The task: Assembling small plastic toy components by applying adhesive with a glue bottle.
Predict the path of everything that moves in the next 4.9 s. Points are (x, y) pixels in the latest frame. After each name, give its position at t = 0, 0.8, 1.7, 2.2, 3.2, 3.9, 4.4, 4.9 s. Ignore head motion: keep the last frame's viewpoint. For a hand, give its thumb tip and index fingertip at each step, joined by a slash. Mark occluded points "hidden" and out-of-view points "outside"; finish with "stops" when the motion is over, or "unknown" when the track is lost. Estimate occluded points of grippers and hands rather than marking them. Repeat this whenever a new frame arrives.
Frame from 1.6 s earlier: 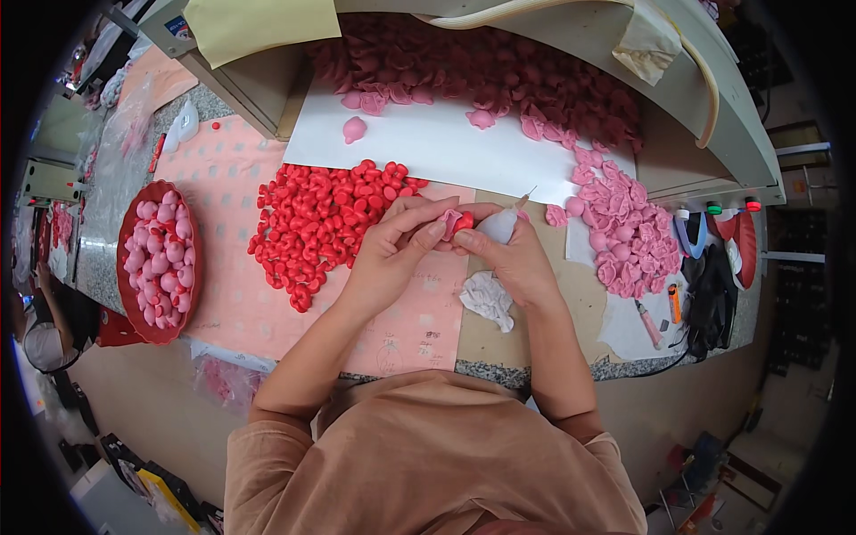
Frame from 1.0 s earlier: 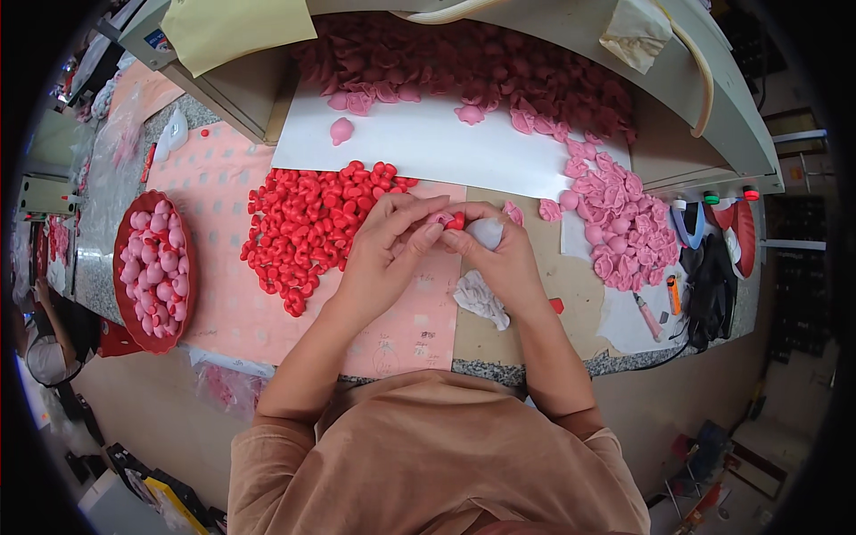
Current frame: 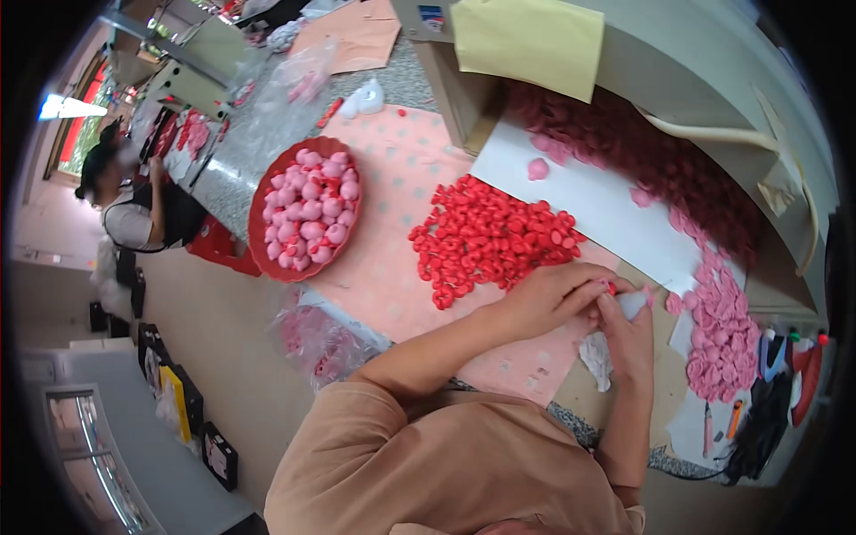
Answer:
translucent glue bottle: (630, 304) (618, 299) (665, 296) (662, 302) (648, 306) stops
pink toy shell with red base: (607, 288) (597, 281) (597, 277) (581, 269) (586, 275) stops
left hand: (601, 289)/(616, 283) (581, 287)/(602, 249) (585, 269)/(606, 256) (568, 255)/(588, 260) (573, 259)/(594, 266) stops
right hand: (602, 294)/(598, 284) (609, 284)/(593, 278) (668, 296)/(662, 296) (676, 297)/(666, 298) (640, 303)/(652, 299) (635, 301)/(649, 299) stops

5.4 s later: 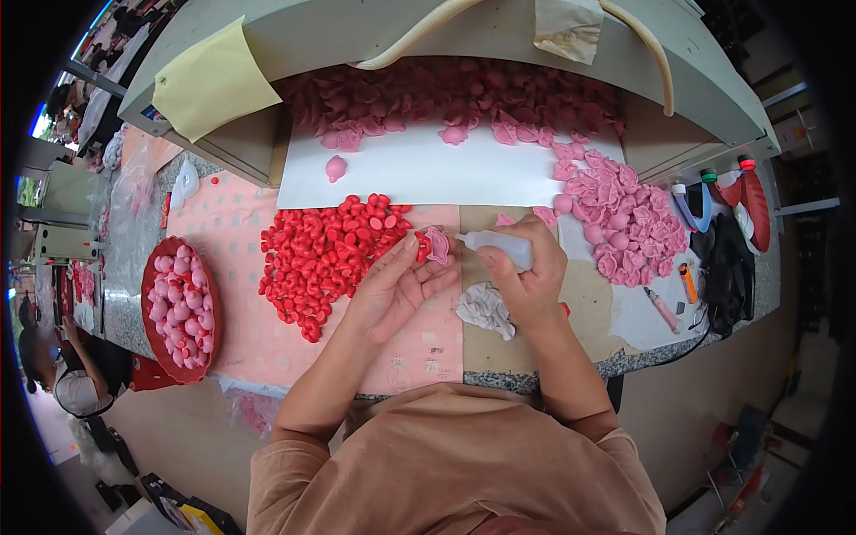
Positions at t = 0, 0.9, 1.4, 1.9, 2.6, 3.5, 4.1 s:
pink toy shell with red base: (431, 245) (433, 243) (436, 246) (432, 244) (427, 239) (422, 231) (420, 231)
left hand: (410, 240)/(435, 233) (411, 241)/(434, 227) (412, 242)/(435, 228) (408, 239)/(428, 230) (405, 239)/(426, 216) (402, 237)/(418, 210) (401, 237)/(417, 211)

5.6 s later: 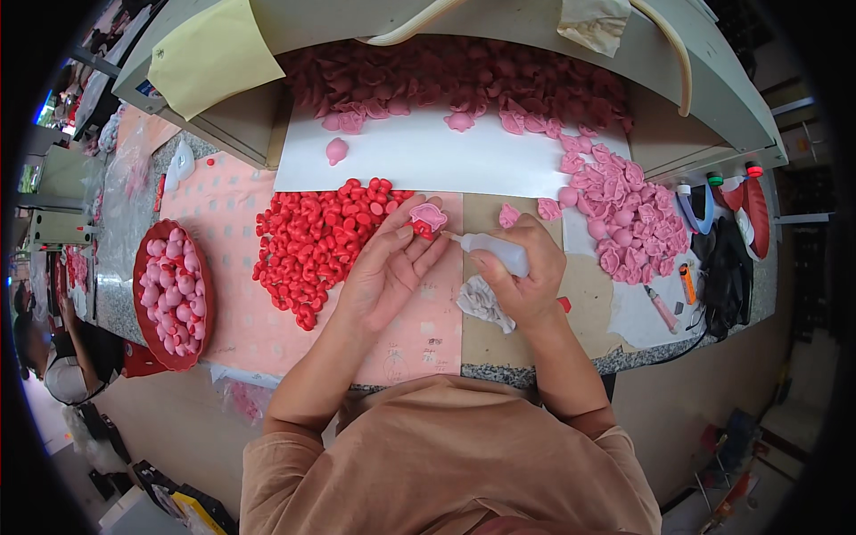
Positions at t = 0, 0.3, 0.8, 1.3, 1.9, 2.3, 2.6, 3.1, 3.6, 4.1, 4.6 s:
translucent glue bottle: (496, 251) (501, 249) (499, 250) (522, 239) (509, 240) (506, 241) (522, 233) (648, 259) (565, 236) (572, 255) (581, 253)
pink toy shell with red base: (427, 219) (429, 220) (435, 223) (436, 226) (445, 234) (445, 233) (445, 233) (409, 225) stops
pink plastic half shell: (548, 209) (548, 209) (548, 209) (548, 209) (548, 209) (548, 209) (548, 209) (548, 209) (547, 215) (540, 237) (544, 237)
left hand: (408, 230)/(422, 199) (408, 229)/(424, 200) (414, 233)/(432, 204) (412, 230)/(433, 207) (419, 234)/(443, 214) unknown
right hand: (468, 256)/(495, 240) (481, 250)/(500, 237) (476, 252)/(494, 237) (503, 240)/(520, 230) (492, 239)/(513, 226) (487, 241)/(507, 226) (508, 232)/(525, 224) (626, 244)/(636, 237) (552, 233)/(554, 212) (558, 259)/(548, 231) (563, 251)/(559, 222)

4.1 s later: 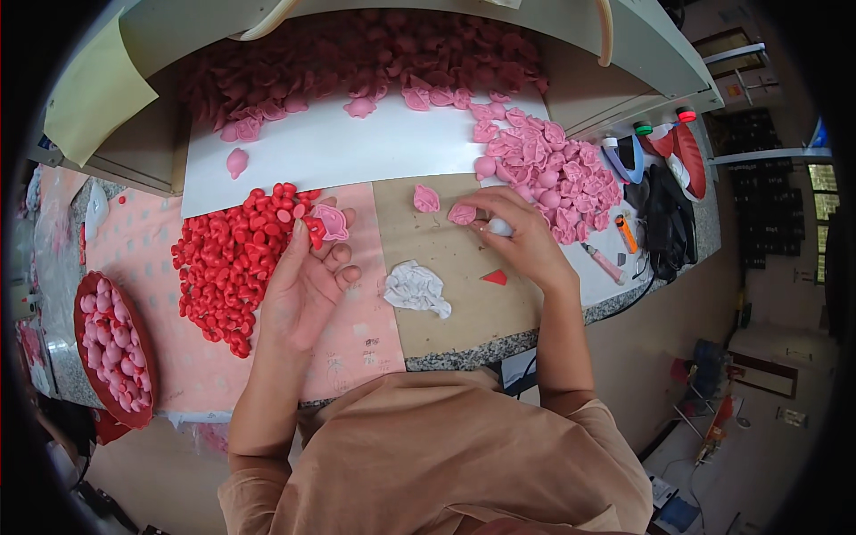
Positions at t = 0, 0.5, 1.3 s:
translucent glue bottle: (499, 226) (508, 222) (447, 210)
pink plastic half shell: (425, 199) (425, 199) (405, 225)
right hand: (485, 233)/(469, 206) (489, 224)/(479, 195) (432, 225)/(417, 211)

